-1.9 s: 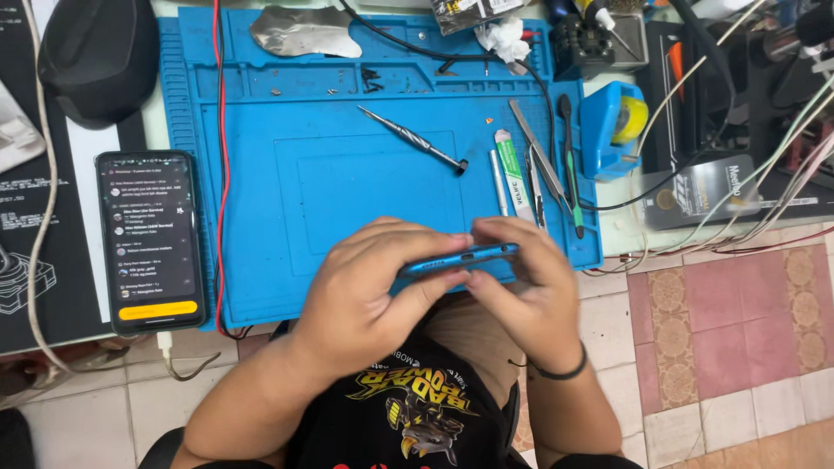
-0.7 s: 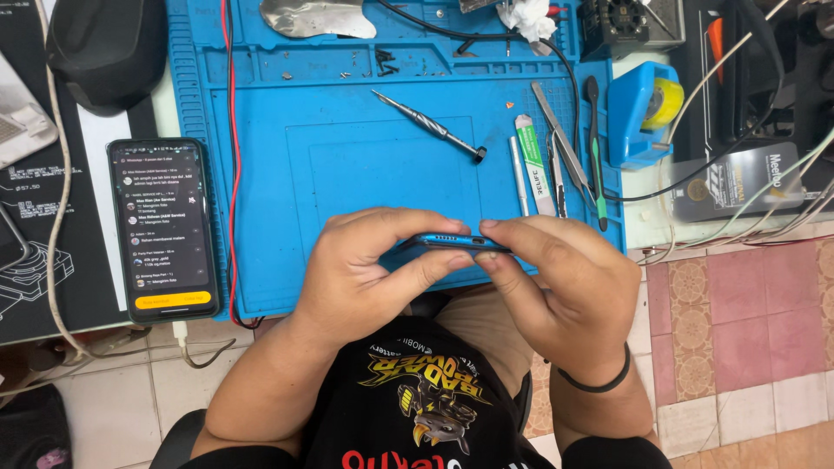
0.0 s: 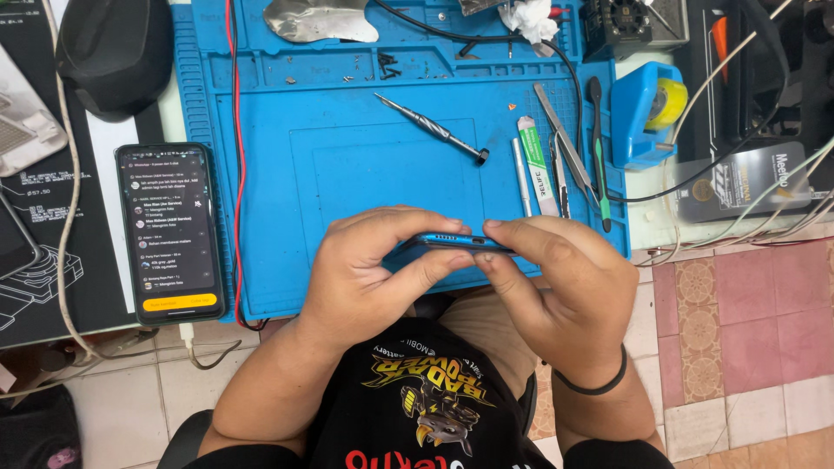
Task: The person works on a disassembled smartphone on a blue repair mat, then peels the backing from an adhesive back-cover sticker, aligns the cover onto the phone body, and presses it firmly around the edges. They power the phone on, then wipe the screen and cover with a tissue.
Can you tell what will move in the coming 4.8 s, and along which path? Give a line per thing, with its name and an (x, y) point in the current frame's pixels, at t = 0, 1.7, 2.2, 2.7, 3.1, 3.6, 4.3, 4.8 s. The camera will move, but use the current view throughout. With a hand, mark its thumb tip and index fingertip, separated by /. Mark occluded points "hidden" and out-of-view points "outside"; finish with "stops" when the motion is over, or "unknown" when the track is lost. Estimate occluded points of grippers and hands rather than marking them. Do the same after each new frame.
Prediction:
blue Vivo smartphone: (453, 242) (408, 238) stops
white tissue: hidden hidden hidden (549, 50) (483, 203) (387, 130) (429, 145) (484, 195)
left hand: (460, 260)/(456, 226) (394, 334)/(342, 311) (411, 341)/(380, 342) (455, 268)/(408, 196) (445, 188)/(463, 172) (357, 131)/(366, 117) (421, 156)/(405, 122) (461, 224)/(459, 179)
right hand: (481, 251)/(501, 227) (520, 124)/(528, 118) unknown

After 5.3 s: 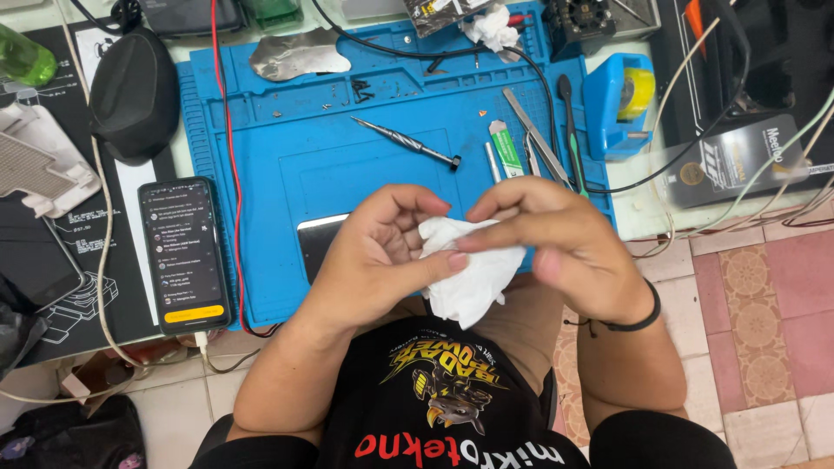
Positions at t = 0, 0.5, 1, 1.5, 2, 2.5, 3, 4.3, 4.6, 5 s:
white tissue: (469, 270) (497, 273) (539, 210) (492, 249) (514, 262) (600, 163) hidden outside outside outside
left hand: (450, 262)/(440, 213) (462, 292)/(466, 246) (454, 249)/(448, 232) (482, 274)/(468, 234) (473, 286)/(484, 271) (412, 290)/(394, 268) (345, 263)/(329, 266) (381, 266)/(366, 270) (383, 268)/(367, 272) (385, 269)/(372, 273)
right hand: (499, 262)/(467, 231) (516, 266)/(515, 241) (547, 213)/(569, 192) (486, 276)/(497, 236) (528, 269)/(537, 226) (581, 180)/(588, 155) unknown

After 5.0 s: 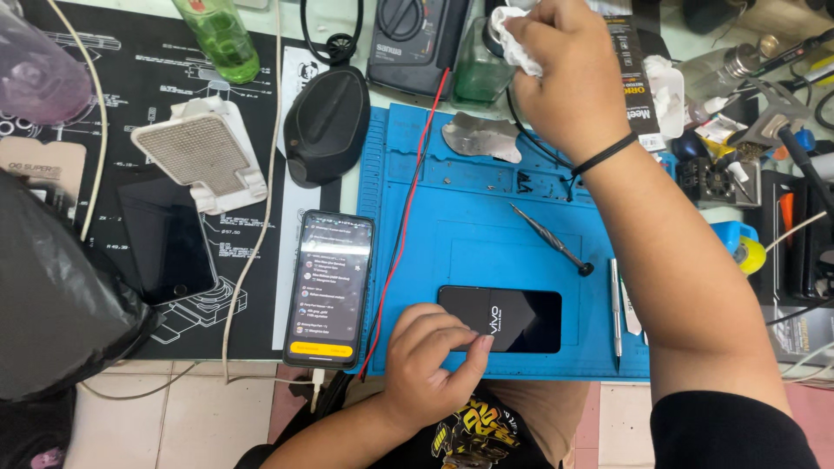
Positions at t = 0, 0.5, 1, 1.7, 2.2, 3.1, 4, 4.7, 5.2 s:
white tissue: (516, 42) (518, 36) (567, 12) (640, 161) (609, 364) (540, 372) (541, 355) (539, 283) (545, 317)
left hand: (485, 340)/(474, 341) (483, 340)/(472, 341) (477, 339)/(465, 341) (471, 338)/(458, 334) (525, 430)/(521, 336) (514, 418)/(516, 329) (519, 427)/(521, 337) (511, 405)/(517, 315) (519, 411)/(527, 322)
right hand: (533, 71)/(514, 34) (532, 71)/(512, 35) (543, 27)/(542, 5) (658, 170)/(641, 128) (596, 365)/(603, 342) (530, 382)/(544, 360) (536, 358)/(545, 321) (530, 310)/(541, 279) (539, 330)/(542, 297)

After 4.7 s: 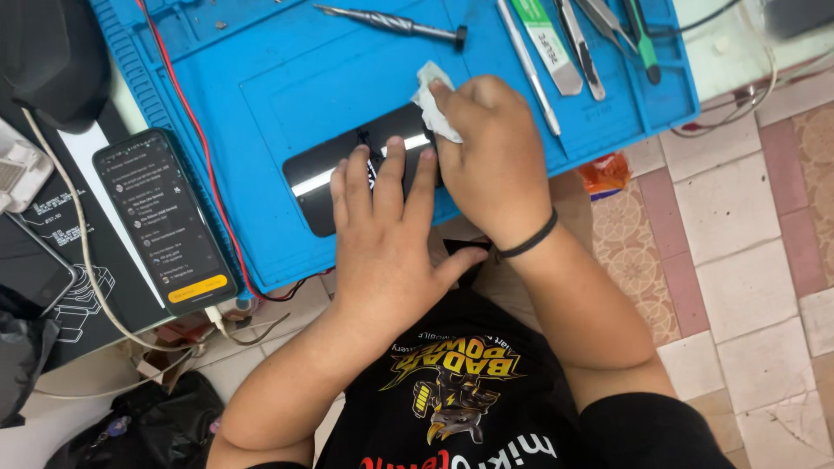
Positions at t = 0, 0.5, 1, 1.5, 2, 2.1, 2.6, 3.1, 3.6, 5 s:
white tissue: (437, 102) (462, 140) (473, 191) (472, 153) (396, 166) (440, 146) (424, 143) (436, 145) (456, 144) (474, 189)
left hand: (477, 254)/(427, 154) (484, 257)/(437, 157) (484, 290)/(438, 191) (494, 288)/(449, 193) (509, 282)/(443, 185) (504, 293)/(443, 194) (497, 284)/(446, 195) (503, 287)/(454, 200) (507, 291)/(460, 201) (402, 167)/(372, 122)
right hand: (446, 141)/(434, 96) (465, 158)/(445, 117) (483, 210)/(467, 167) (502, 178)/(469, 144) (454, 152)/(398, 153) (477, 146)/(422, 143) (462, 146)/(389, 148) (477, 144)/(402, 148) (497, 135)/(424, 145) (521, 191)/(478, 187)

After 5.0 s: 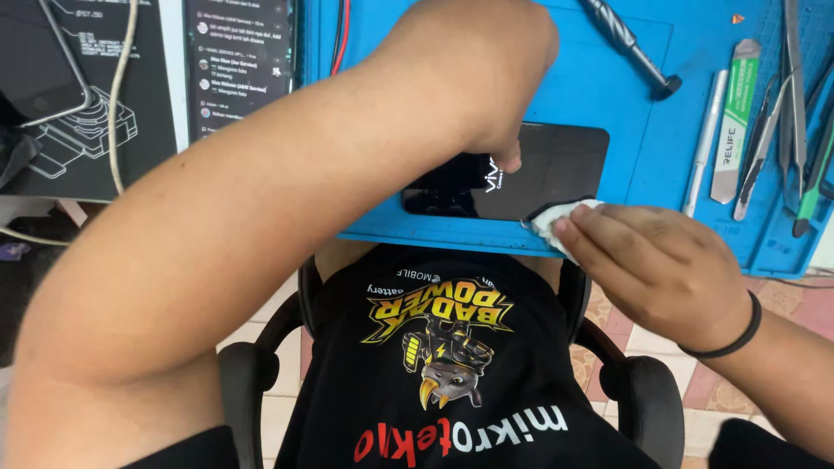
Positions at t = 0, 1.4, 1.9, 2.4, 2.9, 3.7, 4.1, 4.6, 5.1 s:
blue Vivo smartphone: (506, 172) (506, 172) (506, 172) (506, 172) (506, 172) (506, 172) (513, 170) (497, 59) (488, 141)
white tissue: (558, 221) (515, 223) (478, 217) (441, 213) (678, 261) (574, 182) (647, 247) (676, 237) (666, 226)
left hand: (498, 160)/(496, 96) (512, 163)/(515, 104) (508, 162)/(515, 100) (508, 162)/(514, 104) (508, 168)/(519, 100) (477, 308)/(491, 209) (504, 222)/(551, 117) (490, 35)/outside (470, 224)/(446, 188)
right hand: (600, 247)/(568, 225) (497, 245)/(487, 211) (490, 239)/(474, 213) (476, 245)/(459, 219) (672, 266)/(681, 234) (567, 212)/(587, 142) (627, 277)/(632, 255) (669, 261)/(685, 234) (660, 243)/(672, 221)

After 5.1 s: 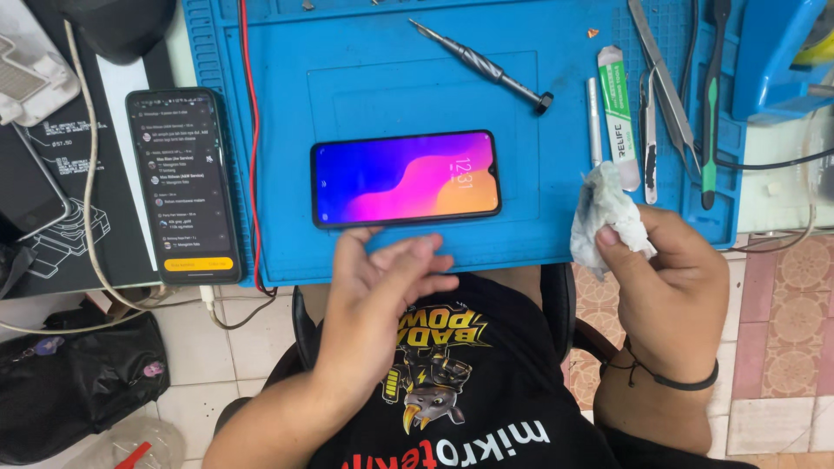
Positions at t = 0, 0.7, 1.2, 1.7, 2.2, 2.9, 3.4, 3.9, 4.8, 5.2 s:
white tissue: (606, 221) (506, 219) (513, 191) (510, 167) (511, 180) (499, 147) (591, 241) (507, 231) (504, 149) (449, 158)
left hand: (416, 252)/(398, 223) (491, 338)/(456, 220) (498, 351)/(466, 233) (495, 350)/(462, 234) (497, 349)/(464, 234) (492, 338)/(461, 230) (488, 337)/(456, 230) (489, 337)/(458, 230) (497, 340)/(469, 227) (503, 345)/(481, 223)
right hand: (604, 238)/(611, 215) (510, 253)/(513, 215) (512, 212)/(513, 174) (511, 208)/(512, 169) (514, 206)/(510, 167) (508, 209)/(509, 170) (603, 261)/(597, 225) (511, 263)/(508, 217) (517, 192)/(510, 165) (482, 194)/(441, 159)

